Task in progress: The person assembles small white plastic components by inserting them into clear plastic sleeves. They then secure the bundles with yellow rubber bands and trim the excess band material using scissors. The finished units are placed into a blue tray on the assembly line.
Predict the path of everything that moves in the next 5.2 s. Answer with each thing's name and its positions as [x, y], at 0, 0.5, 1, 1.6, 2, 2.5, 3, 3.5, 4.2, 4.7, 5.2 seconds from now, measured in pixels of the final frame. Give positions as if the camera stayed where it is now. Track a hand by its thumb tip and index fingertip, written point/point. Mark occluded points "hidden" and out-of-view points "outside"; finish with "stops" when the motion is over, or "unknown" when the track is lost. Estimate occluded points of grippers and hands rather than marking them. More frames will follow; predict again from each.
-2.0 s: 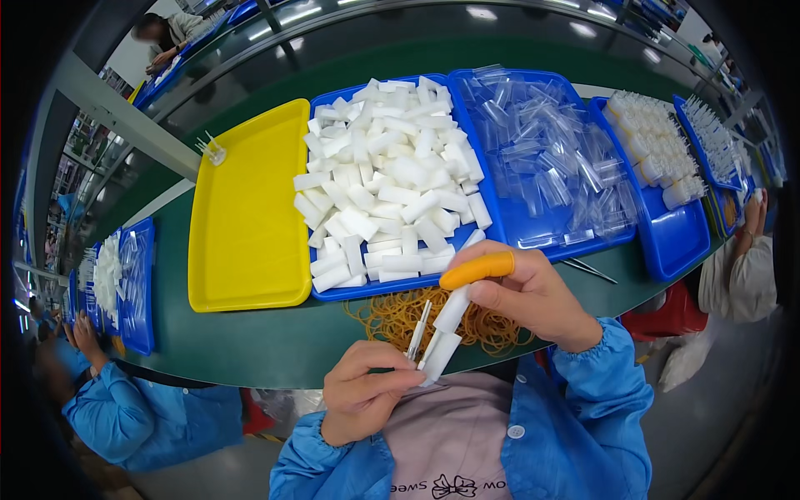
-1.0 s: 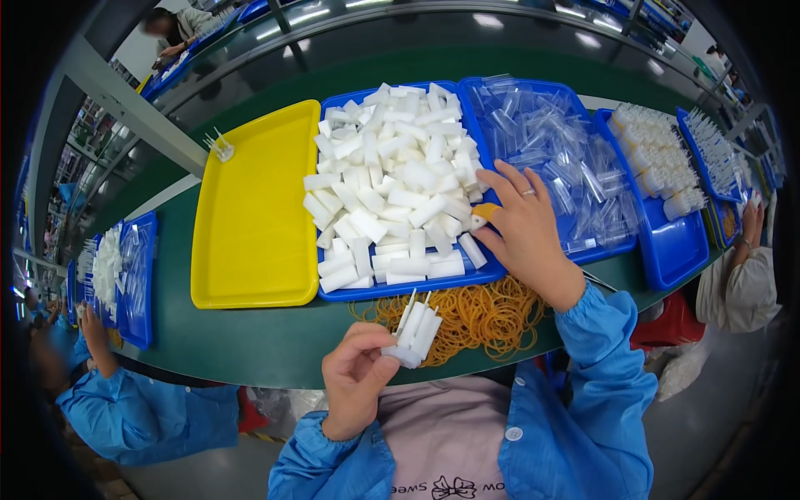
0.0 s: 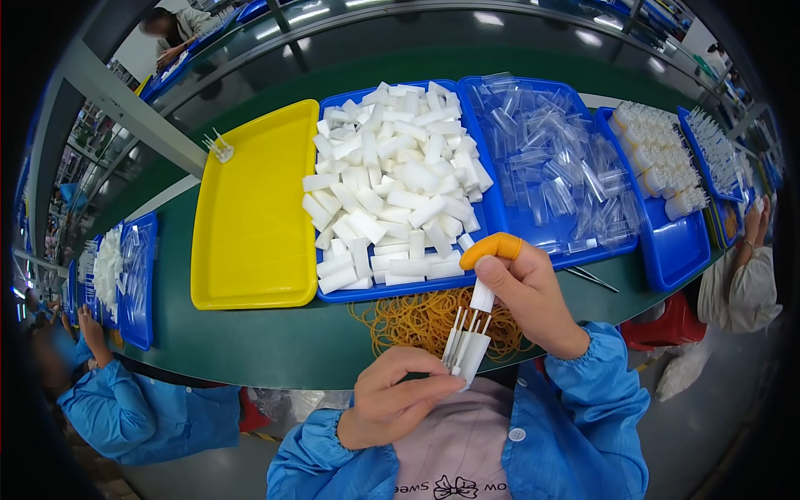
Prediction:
white pronged plastic holder: [461, 360] [456, 365] [442, 356] [447, 360] [437, 357] [448, 379] [440, 372] [424, 341] [455, 356] [461, 353] [470, 364]
white foam wedge: [482, 295] [459, 359] hidden hidden hidden hidden hidden hidden hidden hidden hidden
white foam wedge: [469, 246] [469, 246] [471, 246] [487, 277] [479, 307] [492, 352] [461, 375] hidden hidden hidden hidden
white foam wedge: [444, 267] [444, 267] [444, 267] [444, 267] [444, 267] [444, 267] [444, 267] [459, 246] [462, 309] [473, 311] [468, 354]
left hand: [443, 389]/[458, 378] [442, 383]/[442, 361] [436, 380]/[424, 352] [430, 388]/[430, 369] [421, 384]/[424, 378] [435, 409]/[430, 402] [420, 385]/[418, 371] [407, 359]/[398, 344] [427, 376]/[439, 362] [432, 382]/[452, 369] [454, 388]/[448, 373]
right hand: [482, 262]/[464, 264] [470, 346]/[464, 336] [475, 257]/[483, 243] [500, 270]/[487, 248] [490, 295]/[471, 279] [483, 333]/[470, 321] [465, 360]/[458, 347] [482, 253]/[483, 236] [487, 304]/[471, 289] [485, 310]/[464, 268] [491, 368]/[487, 349]

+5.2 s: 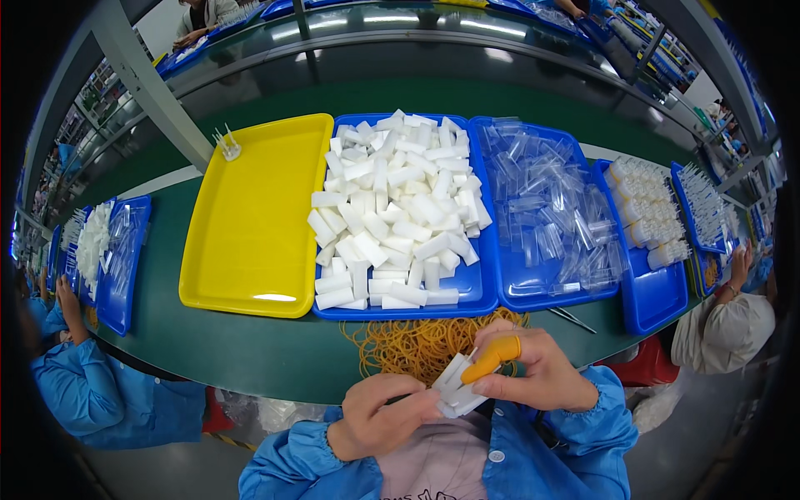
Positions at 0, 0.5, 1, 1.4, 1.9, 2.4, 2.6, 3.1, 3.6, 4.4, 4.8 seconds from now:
white pronged plastic holder: [458, 389] [425, 386] [389, 355] [395, 354] [415, 362] [429, 369] [429, 369] [426, 359] [435, 345] stops
clear plastic sleeve: hidden hidden hidden [537, 248] [550, 276] [472, 349] [475, 345] [477, 347] [478, 349] [444, 363] [443, 365]
left hand: [438, 411]/[437, 396] [433, 412]/[421, 355] [394, 384]/[369, 326] [397, 383]/[372, 327] [411, 393]/[397, 342] [424, 402]/[418, 353] [425, 403]/[419, 358] [418, 390]/[405, 341] [418, 368]/[411, 326] [418, 377]/[404, 318] [414, 374]/[408, 327]
right hand: [477, 393]/[475, 377] [448, 393]/[444, 370] [496, 281]/[501, 274] [531, 255]/[539, 241] [538, 287]/[547, 257] [470, 369]/[489, 323] [469, 365]/[490, 324] [488, 352]/[497, 322] [499, 346]/[508, 322] [520, 310]/[529, 272] [523, 255]/[530, 236]

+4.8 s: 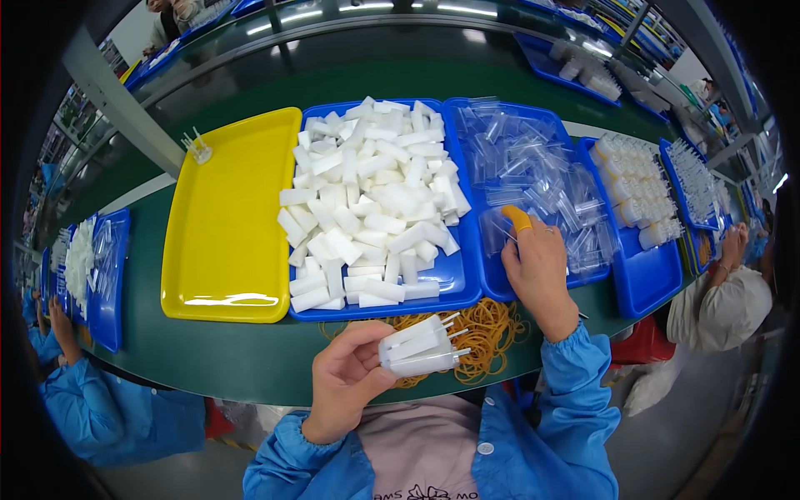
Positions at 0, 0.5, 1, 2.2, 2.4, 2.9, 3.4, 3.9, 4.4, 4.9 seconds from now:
white pronged plastic holder: [416, 350] [415, 341] [418, 349] [425, 345] [427, 352] [421, 345] [430, 346] [433, 353] [435, 352] [418, 347]
clear plastic sleeve: [504, 229] [514, 308] [467, 323] [445, 352] [437, 365] [435, 355] [443, 358] hidden hidden hidden
clear plastic sleeve: hidden [500, 236] [500, 236] [500, 236] [500, 236] [500, 236] [514, 273] [487, 328] [470, 344] [470, 346]
left hand: [395, 375]/[386, 326] [404, 372]/[391, 322] [413, 382]/[400, 336] [407, 373]/[397, 331] [415, 385]/[399, 344] [404, 376]/[391, 338] [418, 380]/[401, 344] [425, 389]/[408, 350] [420, 384]/[419, 346] [399, 376]/[391, 325]
right hand: [507, 242]/[513, 220] [526, 308]/[528, 279] [473, 330]/[493, 287] [472, 342]/[479, 323] [459, 358]/[467, 340] [508, 256]/[516, 228] [531, 287]/[527, 259] [498, 340]/[504, 273] [488, 356]/[491, 304] [495, 351]/[505, 324]

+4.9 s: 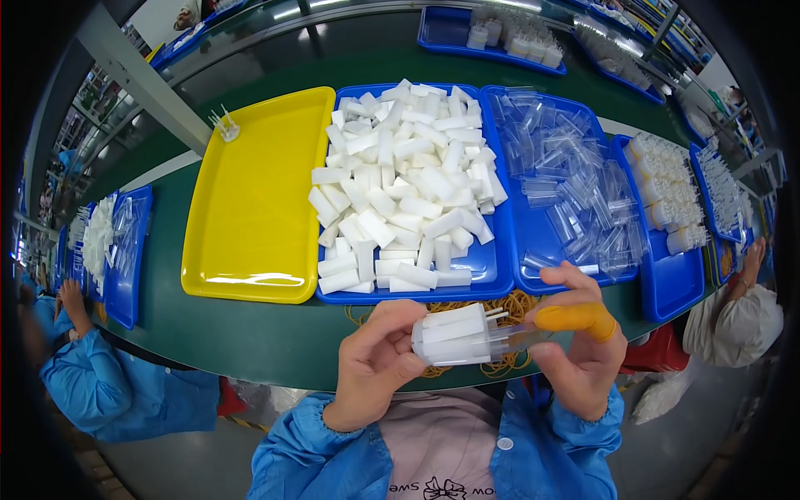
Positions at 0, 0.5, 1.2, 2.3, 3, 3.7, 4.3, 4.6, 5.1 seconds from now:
white pronged plastic holder: [450, 336] [471, 360] [464, 337] [469, 347] [474, 351] [462, 337] [472, 362] [467, 358] [438, 339]
clear plastic sleeve: [506, 339] [481, 375] [476, 352] hidden hidden hidden hidden hidden hidden
clear plastic sleeve: [540, 262] [540, 262] [544, 261] [544, 330] [519, 341] [512, 343] [481, 373] [476, 368] [448, 351]
left hand: [429, 366]/[423, 312] [450, 395]/[444, 344] [443, 373]/[424, 304] [448, 379]/[446, 323] [455, 385]/[471, 346] [442, 366]/[438, 315] [451, 399]/[443, 348] [449, 393]/[435, 348] [420, 374]/[401, 326]
right hand: [528, 345]/[541, 318] [502, 384]/[516, 363] [554, 270]/[559, 252] [558, 345]/[578, 285] [549, 352]/[571, 294] [533, 355]/[545, 324] [504, 381]/[515, 355] [497, 369]/[507, 344] [573, 242]/[573, 217]

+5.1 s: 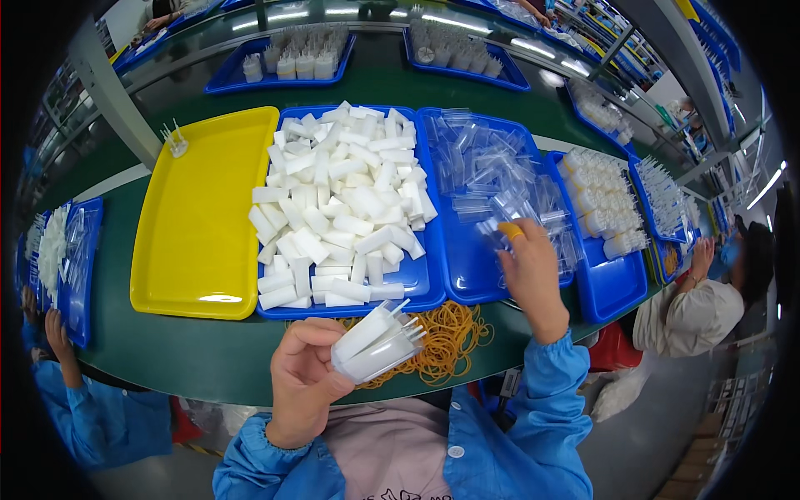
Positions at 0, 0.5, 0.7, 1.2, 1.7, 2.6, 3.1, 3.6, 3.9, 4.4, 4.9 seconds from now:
white pronged plastic holder: [371, 347] [380, 347] [375, 345] [398, 349] [403, 352] [417, 365] [417, 374] [401, 385] [396, 392] [320, 369] [366, 381]
clear plastic sleeve: hidden [463, 262] [459, 263] [486, 299] [466, 315] [460, 358] [438, 380] [409, 386] hidden hidden hidden
left hand: [357, 381]/[335, 337] [361, 379]/[343, 336] [357, 378]/[340, 336] [389, 390]/[362, 355] [396, 393]/[370, 364] [402, 405]/[419, 367] [413, 416]/[390, 320] [391, 391]/[420, 349] [386, 398]/[412, 344] [313, 368]/[352, 321] [411, 413]/[384, 313]
right hand: [502, 253]/[502, 229] [481, 253]/[470, 230] [475, 256]/[465, 237] [486, 304]/[501, 256] [468, 325]/[484, 282] [465, 368]/[495, 320] [450, 390]/[467, 336] [409, 429]/[404, 337] [396, 433]/[387, 372] [464, 324]/[475, 301] [480, 307]/[487, 301]

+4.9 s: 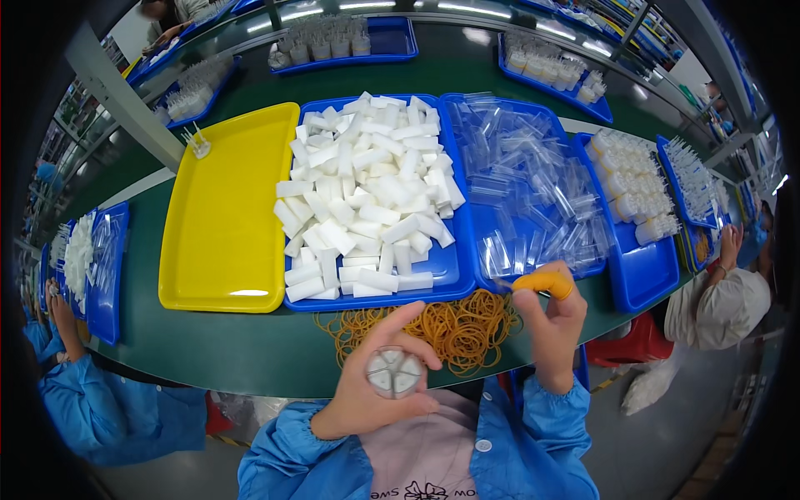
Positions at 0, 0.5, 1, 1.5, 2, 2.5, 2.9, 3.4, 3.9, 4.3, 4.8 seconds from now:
white pronged plastic holder: [395, 372] [379, 365] [360, 356] [415, 381] [334, 327] [357, 331] [388, 350] [409, 358] [416, 357] [422, 356] [412, 363]
yellow rubber band: [506, 286] [473, 328] [423, 381] [374, 352] [333, 324] [360, 330] [390, 359] [403, 371] [406, 370] [411, 369] [396, 376]
metal tweezers: [560, 299] [560, 299] [560, 299] [560, 299] [553, 296] [549, 312] [612, 321] [549, 329] [511, 318] [508, 315] [519, 312]
left hand: [439, 406]/[415, 303] [459, 418]/[459, 372] [356, 380]/[379, 330] [424, 380]/[412, 322] [292, 309]/[342, 272] [337, 337]/[371, 291] [369, 355]/[405, 305] [435, 388]/[421, 317] [439, 382]/[422, 315] [438, 375]/[426, 316] [433, 388]/[417, 325]
right hand: [513, 296]/[520, 290] [444, 430]/[435, 402] [496, 430]/[480, 422] [417, 409]/[413, 358] [562, 319]/[569, 306] [559, 337]/[563, 322] [598, 318]/[597, 310] [532, 338]/[519, 323] [485, 334]/[472, 317] [480, 332]/[465, 321] [512, 321]/[499, 310]

